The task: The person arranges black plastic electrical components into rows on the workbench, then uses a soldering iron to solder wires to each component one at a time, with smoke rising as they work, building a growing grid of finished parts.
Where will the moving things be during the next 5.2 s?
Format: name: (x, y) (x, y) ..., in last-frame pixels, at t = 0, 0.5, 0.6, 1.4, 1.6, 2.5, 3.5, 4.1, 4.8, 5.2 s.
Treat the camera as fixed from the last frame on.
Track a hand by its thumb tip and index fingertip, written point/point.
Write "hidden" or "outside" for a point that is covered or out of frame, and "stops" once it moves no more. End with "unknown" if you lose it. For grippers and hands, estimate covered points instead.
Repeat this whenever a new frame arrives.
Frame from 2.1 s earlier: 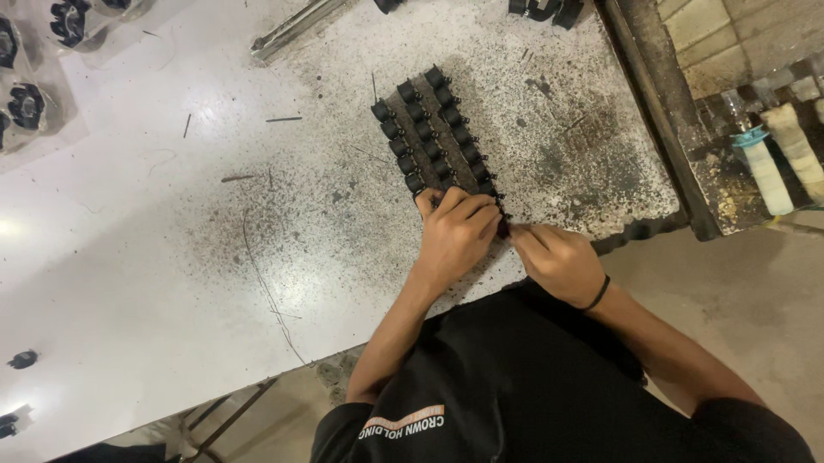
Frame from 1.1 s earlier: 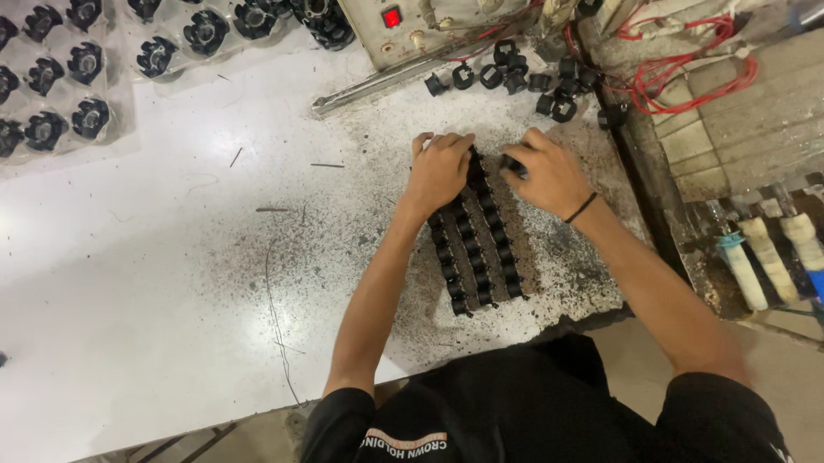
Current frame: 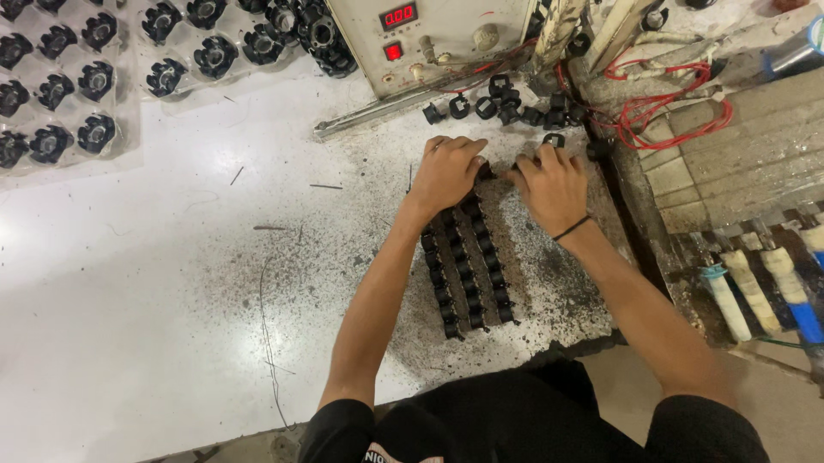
black plastic coil component: (520, 167) (492, 187) stops
black plastic coil component: (554, 141) (554, 141) (554, 141) (540, 152) (535, 155) (503, 220) stops
black plastic coil component: hidden hidden hidden hidden hidden hidden hidden (597, 149) (569, 218) (554, 255)
left hand: (477, 162)/(484, 146) (483, 175)/(493, 164) (485, 175)/(494, 161) (492, 191)/(504, 167) (494, 206)/(505, 168) (493, 208)/(501, 171) (504, 226)/(506, 165) (502, 248)/(513, 170) (505, 238)/(505, 185) (504, 258)/(505, 254)
right hand: (514, 178)/(523, 165) (497, 195)/(503, 194) (505, 187)/(514, 185) (535, 160)/(536, 158) (548, 156)/(538, 143) (530, 129)/(539, 114) (570, 112)/(575, 101) (520, 268)/(527, 263) (578, 156)/(596, 142) (546, 266)/(556, 243)

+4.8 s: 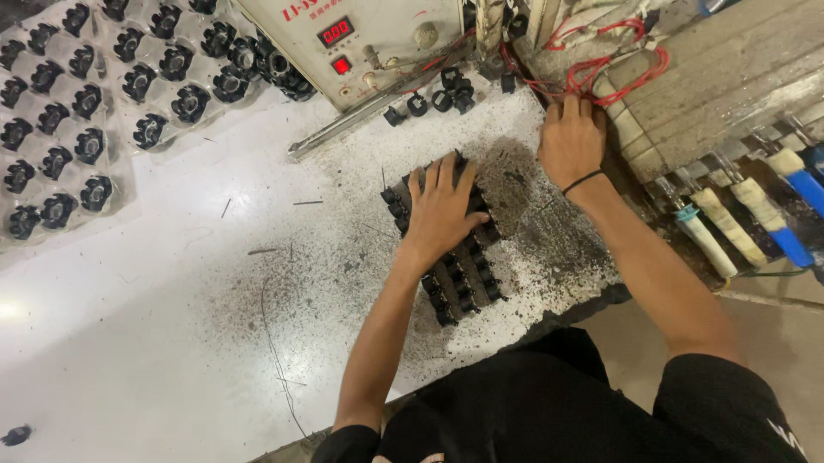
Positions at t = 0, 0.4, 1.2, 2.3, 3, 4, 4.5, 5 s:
black plastic coil component: (541, 191) (532, 229) (520, 252) (500, 248) stops
black plastic coil component: hidden hidden hidden (528, 237) (537, 242) (509, 266) stops
black plastic coil component: hidden hidden hidden hidden hidden (453, 83) (533, 286) (515, 283)
left hand: (486, 222)/(475, 171) (488, 241)/(487, 237) (494, 243)/(494, 235) (490, 243)/(492, 238) (500, 262)/(501, 255) (496, 266)/(499, 258) (510, 279)/(509, 270) (508, 276)/(510, 272)
right hand: (542, 131)/(556, 114) (529, 241)/(535, 218) (529, 263)/(531, 253) (509, 229)/(522, 228) (530, 257)/(537, 233) (472, 111)/(457, 98) (541, 298)/(547, 292) (522, 183)/(523, 179)

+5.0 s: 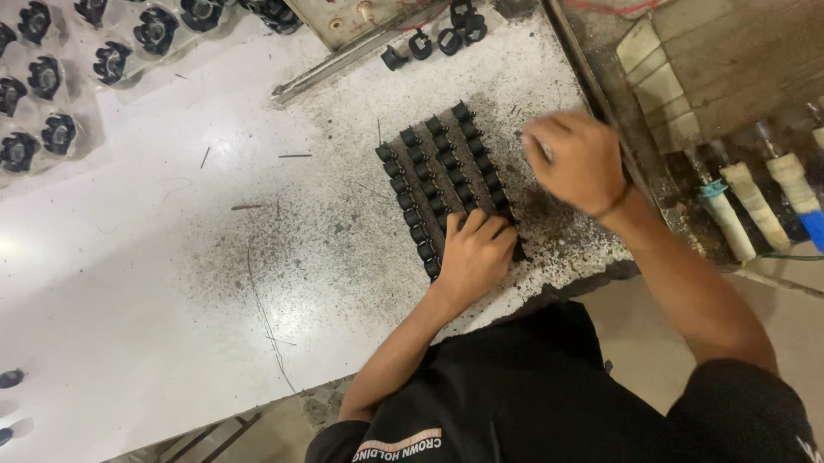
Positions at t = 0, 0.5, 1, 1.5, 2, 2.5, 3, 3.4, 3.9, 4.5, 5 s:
black plastic coil component: hidden (502, 90) (503, 95) (490, 103) (487, 105) stops
black plastic coil component: hidden hidden hidden hidden hidden hidden hidden (520, 115) (499, 126) hidden hidden
black plastic coil component: hidden hidden hidden hidden hidden hidden hidden hidden hidden (520, 120) (512, 145)
left hand: (509, 243)/(511, 239) (439, 136)/(440, 127) (461, 118)/(463, 102) (461, 120)/(464, 98) (467, 121)/(462, 101) (467, 120)/(465, 94) (463, 114)/(463, 85) (482, 102)/(484, 83) (490, 109)/(499, 97) (495, 130)/(505, 103) (501, 138)/(510, 104)
right hand: (533, 141)/(534, 136) (492, 97)/(487, 82) (509, 122)/(499, 95) (499, 110)/(499, 96) (387, 89)/(368, 71) (441, 43)/(444, 8) (429, 48)/(442, 19) (512, 123)/(524, 94) (518, 147)/(511, 125) (536, 122)/(539, 122) (543, 132)/(546, 116)

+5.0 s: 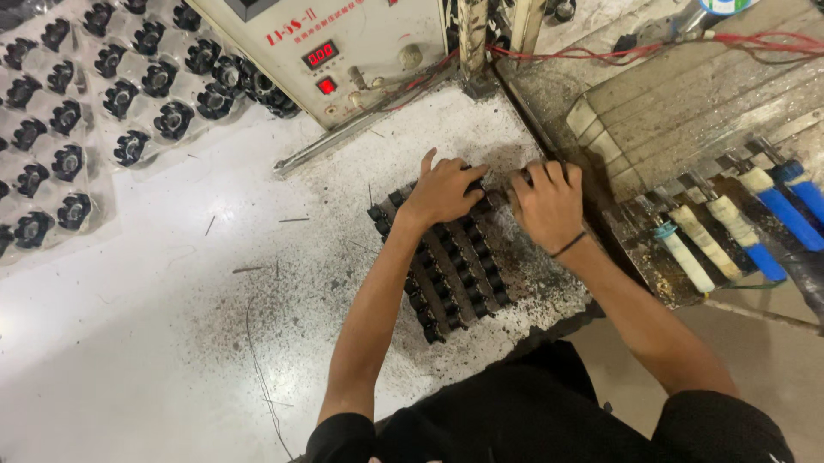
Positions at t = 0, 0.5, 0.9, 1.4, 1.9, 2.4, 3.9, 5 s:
blue-handled soldering iron: (796, 180) (796, 180) (796, 180) (796, 180) (796, 180) (796, 180) (792, 185) (609, 292)
thin solder wire: (261, 381) (261, 381) (261, 381) (261, 381) (261, 381) (261, 381) (272, 323) (565, 302)
black plastic coil component: (518, 184) (495, 222) hidden hidden hidden (494, 224) stops
black plastic coil component: hidden (541, 199) (533, 221) (511, 248) (507, 244) (501, 239) stops
left hand: (481, 197)/(486, 168) (484, 213)/(487, 175) (491, 233)/(487, 173) (492, 225)/(484, 169) (498, 241)/(491, 165) (352, 252)/(312, 228) (258, 316)/(263, 314) (565, 307)/(577, 300)
right hand: (516, 191)/(517, 177) (494, 227)/(502, 223) (533, 235)/(528, 212) (507, 242)/(515, 240) (655, 252)/(660, 246) (669, 257)/(678, 251) (793, 201)/(806, 197) (598, 310)/(602, 260)

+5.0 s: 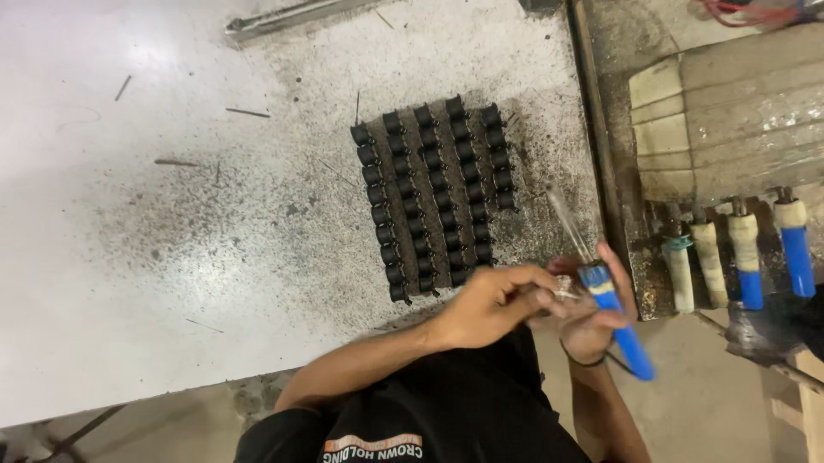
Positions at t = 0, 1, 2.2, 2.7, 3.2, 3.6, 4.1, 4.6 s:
blue-handled soldering iron: (603, 289) (618, 286) (631, 269) (625, 263) (608, 247) (632, 239) (612, 221) (627, 207)
thin solder wire: (556, 292) (420, 256) hidden hidden hidden (380, 282) (389, 308) (369, 279)
left hand: (555, 297)/(569, 292) (496, 232)/(504, 221) (474, 234)/(492, 212) (493, 212)/(503, 195) (505, 214)/(511, 201) (481, 156)/(503, 128) (502, 191)/(512, 181) (481, 154)/(501, 125)
right hand: (582, 302)/(600, 248) (594, 295)/(619, 279) (619, 280)/(633, 259) (613, 268)/(626, 255) (589, 254)/(608, 237) (621, 238)/(630, 225) (594, 224)/(611, 207) (626, 201)/(631, 186)

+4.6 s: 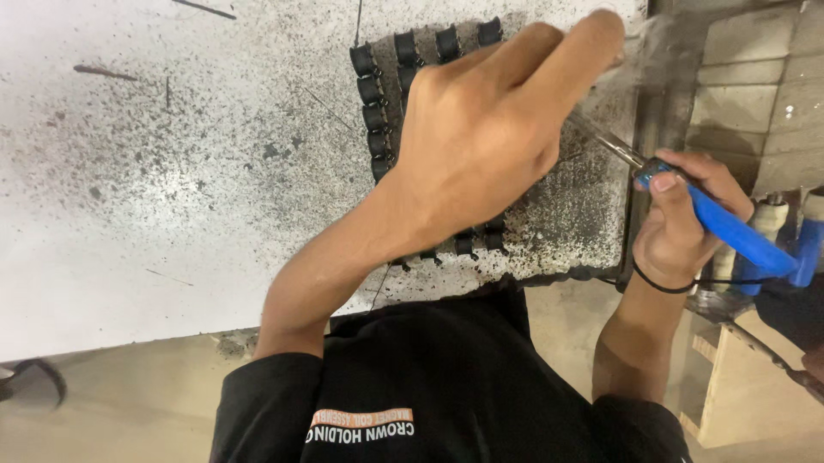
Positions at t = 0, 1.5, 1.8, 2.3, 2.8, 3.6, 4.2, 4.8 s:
blue-handled soldering iron: (685, 193) (687, 138) (684, 134) (680, 142) (645, 103) (642, 142) (640, 131) (638, 170)
thin solder wire: (384, 280) (372, 272) (372, 278) (359, 267) (368, 264) hidden hidden hidden
left hand: (521, 103)/(561, 71) (508, 73)/(521, 63) (520, 77)/(534, 64) (486, 29)/(492, 21) (473, 53)/(487, 44) (467, 81)/(486, 58) (489, 79)/(497, 64) (481, 106)/(489, 100)
right hand: (669, 175)/(676, 156) (653, 125)/(671, 108) (642, 119)/(665, 99) (656, 118)/(669, 105) (612, 93)/(628, 79) (613, 129)/(626, 116) (600, 125)/(621, 105) (602, 154)/(619, 144)

